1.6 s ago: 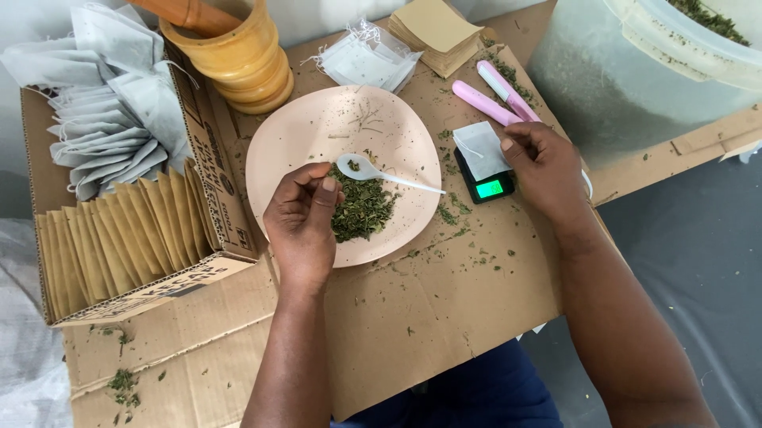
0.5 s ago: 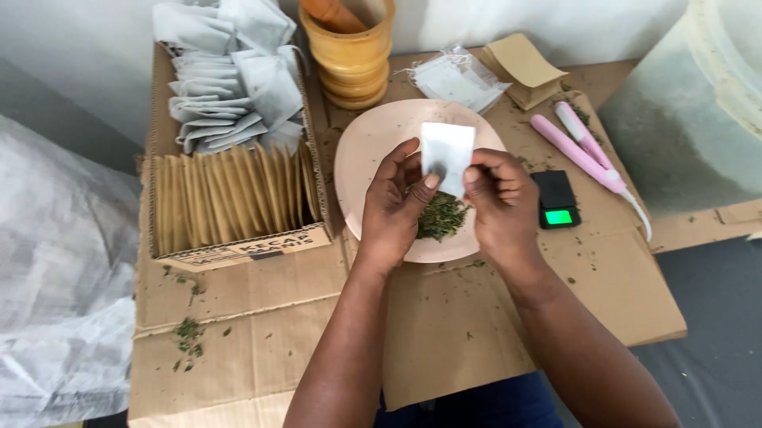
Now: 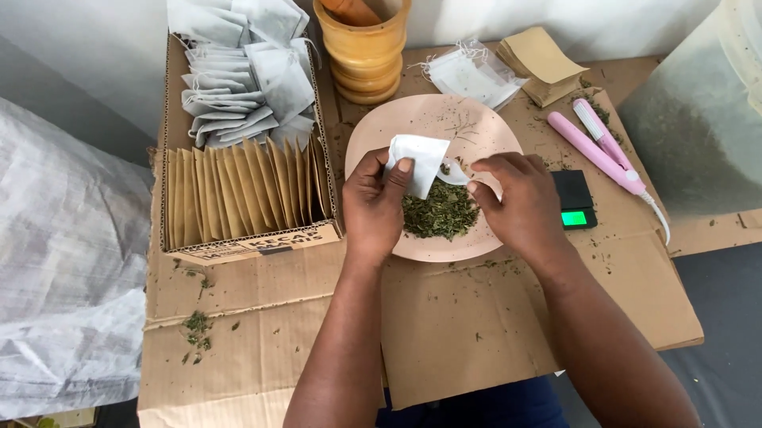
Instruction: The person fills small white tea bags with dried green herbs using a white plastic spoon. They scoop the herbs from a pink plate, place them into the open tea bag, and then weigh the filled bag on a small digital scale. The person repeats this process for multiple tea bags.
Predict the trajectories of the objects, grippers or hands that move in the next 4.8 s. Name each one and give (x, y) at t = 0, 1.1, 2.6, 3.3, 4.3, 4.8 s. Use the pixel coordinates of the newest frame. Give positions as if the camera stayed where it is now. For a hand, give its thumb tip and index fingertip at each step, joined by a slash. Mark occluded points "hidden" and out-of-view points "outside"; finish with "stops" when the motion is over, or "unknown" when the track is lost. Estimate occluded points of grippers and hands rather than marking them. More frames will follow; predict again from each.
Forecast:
white tea bag: (418, 163) (424, 179) (443, 191) (443, 176) (452, 179) (455, 179)
white plastic spoon: (474, 182) (499, 162) (499, 179) (520, 166) (511, 177) (508, 175)
left hand: (406, 160)/(407, 153) (415, 171)/(412, 174) (438, 174)/(435, 174) (437, 194)/(430, 158) stops
right hand: (474, 182)/(473, 165) (515, 168)/(518, 161) (527, 180)/(587, 130) (567, 164)/(562, 163) (543, 167)/(541, 169) (542, 158)/(540, 163)

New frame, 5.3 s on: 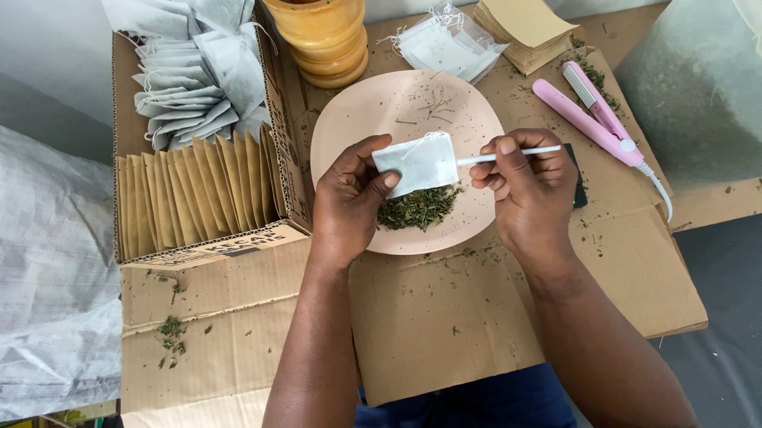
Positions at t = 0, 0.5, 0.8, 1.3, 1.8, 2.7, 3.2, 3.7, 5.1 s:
white tea bag: (417, 164) (415, 163) (413, 162) (413, 162) (414, 161) (406, 160) (404, 161) (402, 173) (365, 167)
white plastic spoon: (477, 158) (479, 155) (480, 154) (479, 153) (474, 154) (487, 146) (488, 144) (472, 157) (463, 159)
left hand: (393, 178)/(385, 143) (394, 178)/(385, 143) (392, 176)/(383, 141) (392, 176)/(385, 141) (393, 180)/(386, 144) (384, 177)/(376, 143) (398, 174)/(379, 134) (415, 196)/(383, 129) (399, 173)/(359, 132)
right hand: (507, 139)/(507, 146) (510, 135)/(509, 142) (511, 134)/(509, 142) (510, 132)/(507, 139) (504, 135)/(502, 141) (518, 129)/(515, 135) (521, 128)/(519, 133) (500, 134)/(498, 142) (489, 137)/(498, 136)

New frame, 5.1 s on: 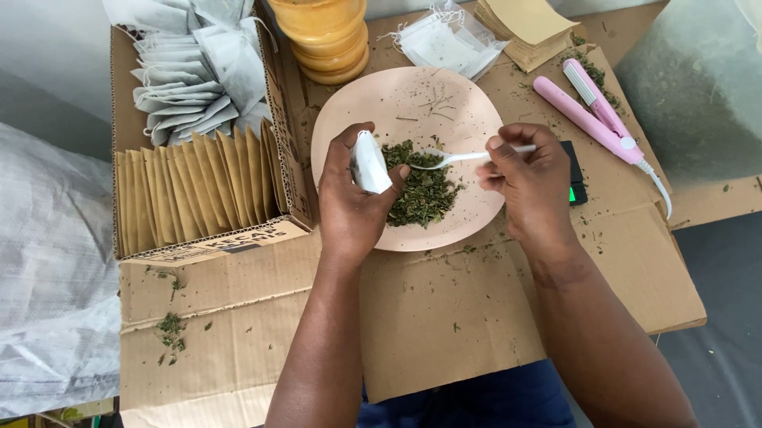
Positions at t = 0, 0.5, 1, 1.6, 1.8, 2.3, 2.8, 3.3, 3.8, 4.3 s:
white tea bag: (370, 163) (377, 166) (404, 174) (379, 162) (389, 163) (439, 158) (439, 167) (437, 180) (436, 179) (432, 184)
white plastic spoon: (468, 156) (460, 159) (456, 159) (451, 158) (457, 155) (457, 155) (457, 155) (457, 155) (457, 155) hidden
left hand: (404, 170)/(364, 128) (408, 175)/(372, 128) (418, 193)/(399, 137) (413, 172)/(370, 129) (419, 170)/(369, 127) (439, 178)/(423, 133) (424, 163)/(436, 151) (429, 171)/(428, 170) (427, 171)/(427, 171) (430, 174)/(422, 172)
right hand: (494, 134)/(503, 133) (497, 140)/(497, 142) (431, 159)/(431, 142) (457, 162)/(463, 144) (433, 185)/(430, 167) (476, 151)/(478, 145) (470, 155)/(473, 150) (468, 159)/(469, 154) (455, 171)/(460, 149) (448, 179)/(459, 144)

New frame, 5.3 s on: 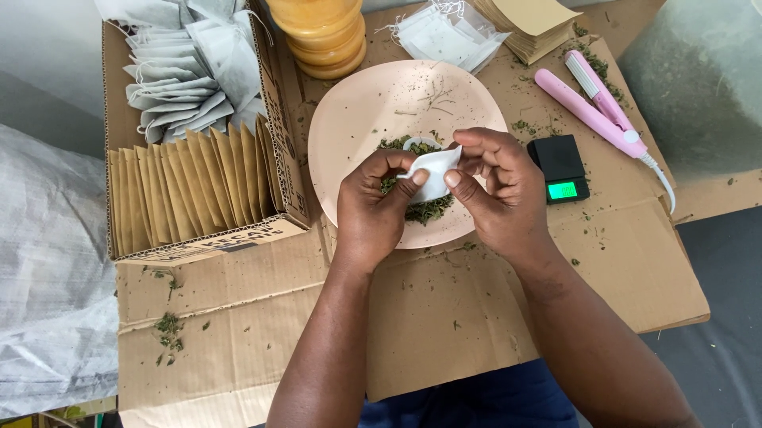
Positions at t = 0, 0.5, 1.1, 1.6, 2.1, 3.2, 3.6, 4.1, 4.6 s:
white tea bag: (432, 174) (433, 169) (437, 171) (439, 154) (437, 159) (448, 153) (444, 157) (430, 159) (423, 154)
left hand: (424, 172)/(421, 169) (422, 167)/(420, 157) (420, 165)/(416, 144) (438, 184)/(423, 143) (426, 169)/(403, 127) (457, 198)/(441, 194) (400, 162)/(399, 135) (409, 165)/(410, 161) (402, 157)/(401, 159)
right hand: (449, 172)/(463, 134) (447, 172)/(463, 127) (455, 167)/(466, 137) (455, 165)/(476, 122) (449, 170)/(470, 131) (462, 161)/(481, 129) (460, 164)/(483, 130) (483, 149)/(506, 110) (596, 175)/(584, 160)

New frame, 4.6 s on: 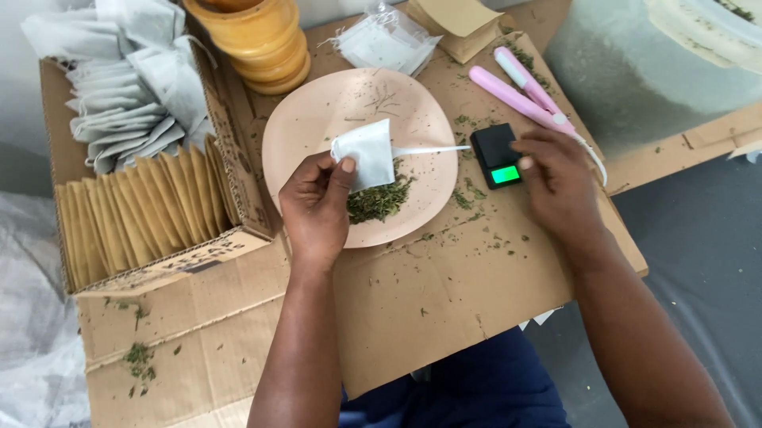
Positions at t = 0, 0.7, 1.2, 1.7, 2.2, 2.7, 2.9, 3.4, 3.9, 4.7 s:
white tea bag: (366, 155) (360, 156) (360, 156) (360, 155) (360, 156) (357, 155) (358, 155) (361, 156) (391, 165) (519, 117)
left hand: (346, 160)/(347, 161) (341, 161)/(342, 164) (340, 161)/(341, 164) (340, 163)/(342, 163) (340, 160)/(341, 164) (337, 161)/(338, 163) (338, 162)/(339, 164) (342, 161)/(344, 163) (374, 169)/(371, 170) (363, 166)/(351, 139)
right hand: (526, 155)/(514, 144) (525, 147)/(499, 143) (529, 143)/(501, 140) (581, 143)/(524, 150) (568, 144)/(520, 160) (564, 144)/(520, 160) (564, 143)/(520, 160) (569, 145)/(523, 155) (425, 197)/(433, 151) (537, 140)/(551, 112)

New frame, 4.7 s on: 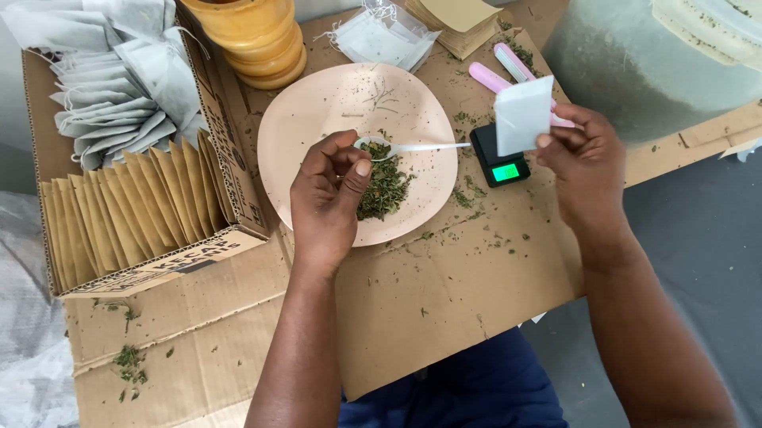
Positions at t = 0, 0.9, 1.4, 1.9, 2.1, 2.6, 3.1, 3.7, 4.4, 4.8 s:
white tea bag: (523, 115) (499, 133) stops
left hand: (366, 164)/(353, 135) (374, 168)/(369, 144) (368, 166)/(363, 143) (366, 165)/(362, 143) (366, 165)/(362, 145) (366, 166)/(364, 146) (353, 162)/(349, 143) stops
right hand: (540, 139)/(554, 110) (529, 138)/(544, 119) (565, 131)/(563, 123) (565, 131)/(564, 125) (564, 130)/(562, 125) (565, 130)/(562, 123) (565, 130)/(562, 123) (541, 135)/(541, 126) (533, 137)/(535, 127) (532, 138)/(537, 125)

